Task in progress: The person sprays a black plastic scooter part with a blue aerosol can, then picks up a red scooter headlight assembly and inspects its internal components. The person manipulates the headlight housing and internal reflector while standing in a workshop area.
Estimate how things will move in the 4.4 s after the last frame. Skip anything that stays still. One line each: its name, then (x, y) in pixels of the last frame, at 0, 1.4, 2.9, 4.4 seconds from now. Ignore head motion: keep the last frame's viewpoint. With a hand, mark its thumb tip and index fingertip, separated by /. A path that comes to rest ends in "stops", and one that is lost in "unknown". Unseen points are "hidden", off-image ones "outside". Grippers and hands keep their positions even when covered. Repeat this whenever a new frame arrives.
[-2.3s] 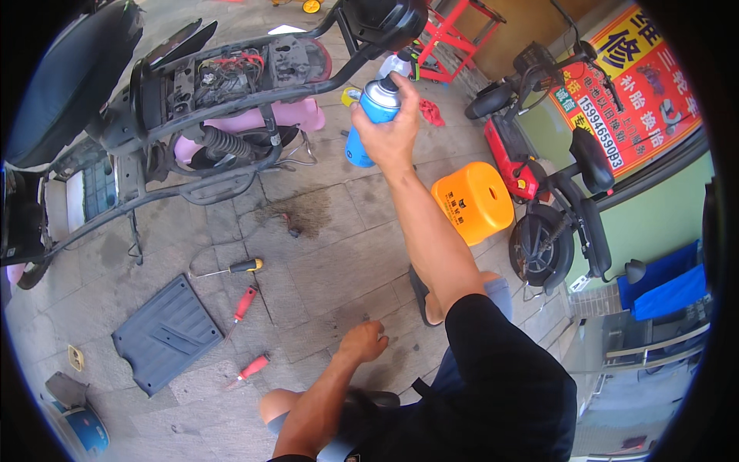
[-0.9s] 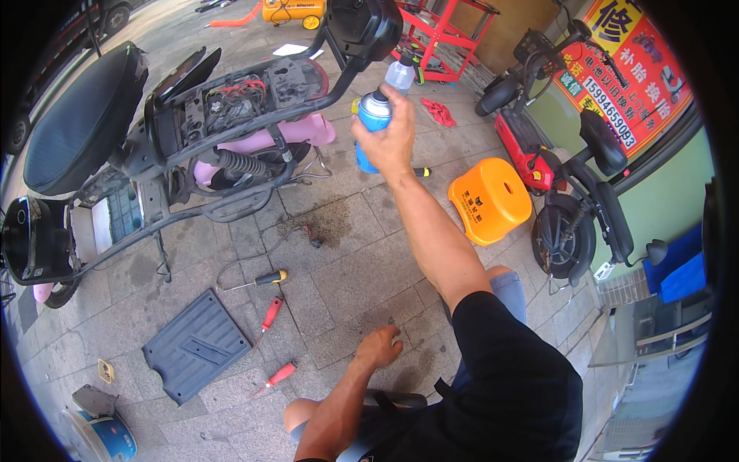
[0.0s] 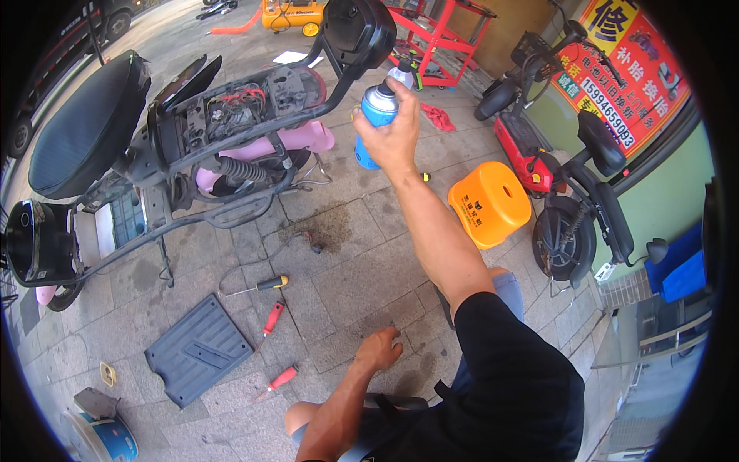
blue aerosol can: (375, 124) (379, 127) (570, 129) outside
left hand: (399, 345)/(396, 335) (398, 345)/(395, 333) (549, 290)/(531, 294) (467, 91)/(473, 106)
right hand: (355, 113)/(390, 81) (361, 117)/(392, 86) (557, 126)/(552, 102) outside

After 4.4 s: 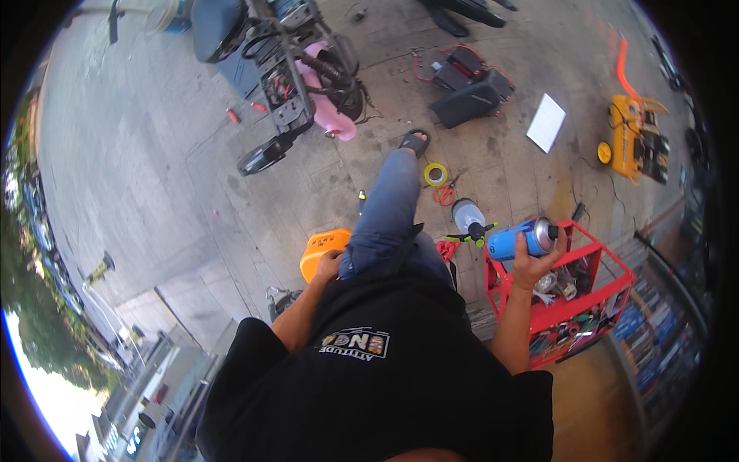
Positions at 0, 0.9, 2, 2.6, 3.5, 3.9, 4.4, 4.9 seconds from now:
blue aerosol can: (521, 240) (561, 138) (531, 108) (429, 83) (336, 133) (323, 141) stops
left hand: (347, 253)/(343, 255) (425, 261)/(428, 262) (479, 218)/(475, 219) (500, 136)/(498, 133) (517, 91)/(517, 87) stops
right hand: (521, 233)/(559, 226) (559, 139)/(581, 113) (529, 113)/(539, 90) (426, 97)/(426, 74) (327, 144)/(318, 126) (310, 147)/(297, 126) stops

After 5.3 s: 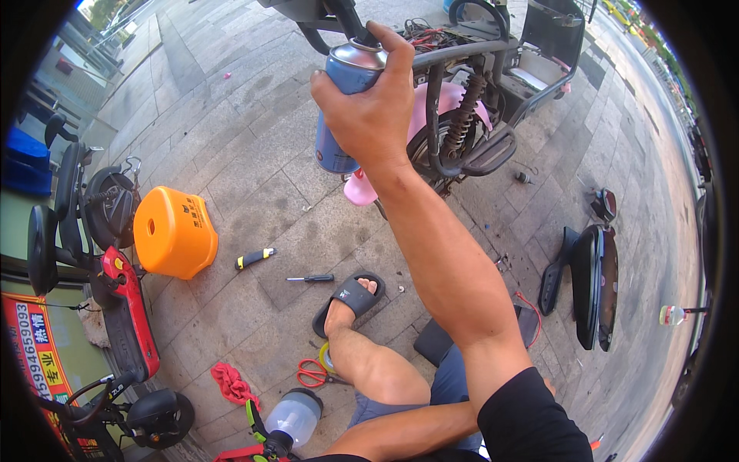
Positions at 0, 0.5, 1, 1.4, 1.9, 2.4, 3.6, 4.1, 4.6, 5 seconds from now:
blue aerosol can: (348, 104) (349, 103) (353, 100) (367, 109) (442, 227) (434, 291) (471, 332) (449, 370) (475, 365) (495, 336)
left hand: (533, 415)/(534, 410) (533, 415)/(534, 409) (534, 413)/(535, 406) (530, 412)/(531, 403) (499, 437)/(503, 427) outside outside outside outside outside
right hand: (321, 76)/(377, 31) (320, 77)/(374, 30) (323, 75)/(376, 29) (342, 87)/(405, 43) (416, 230)/(463, 188) (415, 295)/(449, 267) (444, 336)/(492, 316) (442, 370)/(485, 368) (474, 366)/(515, 370) (490, 338)/(539, 330)

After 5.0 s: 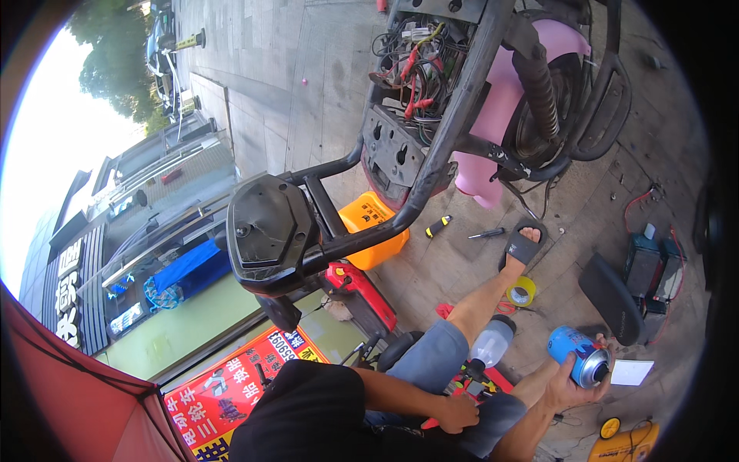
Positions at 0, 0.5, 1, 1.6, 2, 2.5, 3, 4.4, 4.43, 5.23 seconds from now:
blue aerosol can: (577, 356) (584, 402) (529, 407) (425, 238) (371, 250) (378, 256) (375, 256) (365, 236) (365, 236) (369, 242)
left hand: (458, 429)/(467, 420) (442, 379)/(454, 363) (448, 394)/(459, 376) (494, 430)/(500, 411) (499, 432)/(502, 415) (500, 432)/(506, 418) stops
right hand: (577, 353)/(612, 364) (567, 391)/(605, 430) (500, 392)/(558, 413) (417, 270)/(380, 183) (348, 260)/(327, 199) (357, 264)/(337, 208) (356, 265)/(332, 213) (346, 244)/(328, 197) (346, 242)/(328, 196) (352, 250)/(330, 200)

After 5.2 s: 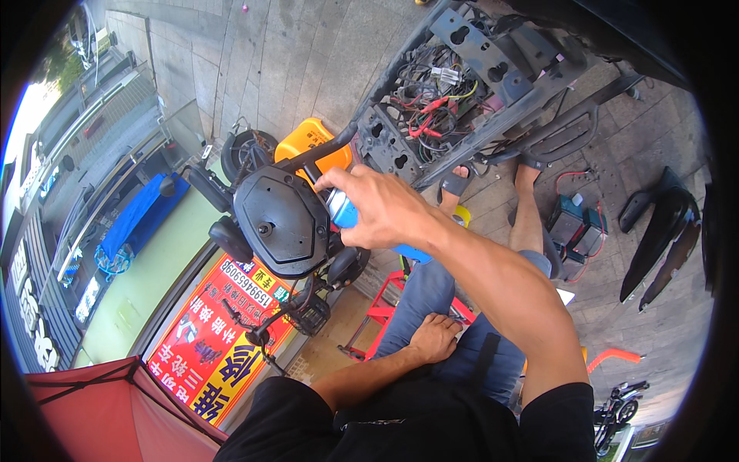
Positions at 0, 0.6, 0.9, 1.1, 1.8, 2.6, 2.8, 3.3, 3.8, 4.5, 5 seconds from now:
blue aerosol can: (365, 222) (363, 234) (353, 231) (367, 253) (410, 310) (469, 443) (448, 461) (417, 441) (402, 452) (440, 398) (464, 347)
left hand: (453, 339)/(458, 327) (453, 340)/(459, 328) (453, 340)/(458, 329) (454, 340)/(459, 328) (457, 346)/(460, 336) (424, 295)/(429, 280) (396, 267)/(400, 254) (357, 239)/(359, 228) (382, 250)/(386, 241) (461, 326)/(467, 314) (467, 342)/(480, 336)
right hand: (352, 229)/(326, 184) (350, 241)/(320, 197) (343, 234)/(316, 190) (363, 258)/(331, 217) (419, 314)/(392, 288) (471, 414)/(490, 455) (453, 435)/outside (425, 430)/(441, 456) (410, 439)/(414, 460) (448, 380)/(442, 385) (466, 329)/(454, 330)

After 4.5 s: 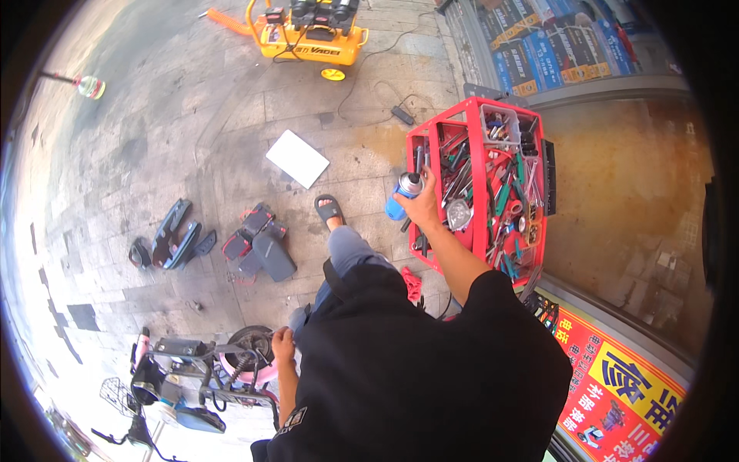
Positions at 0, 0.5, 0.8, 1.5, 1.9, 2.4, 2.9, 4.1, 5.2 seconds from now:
blue aerosol can: (403, 196) (399, 162) (394, 146) (391, 138) stops
left hand: (290, 329)/(288, 326) (311, 285)/(302, 276) (321, 271)/(313, 265) (342, 251)/(333, 248) (403, 327)/(399, 321) (380, 240)/(377, 242) (354, 176)/(349, 176) (205, 189)/(208, 184) (188, 124)/(194, 126)
right hand: (395, 194)/(425, 167) (395, 173)/(417, 169) (394, 154)/(411, 155) (388, 194)/(391, 183) (425, 168)/(428, 169) (389, 91)/(391, 93) (347, 42)/(348, 45) (157, 78)/(168, 75) (164, 106)/(166, 103)

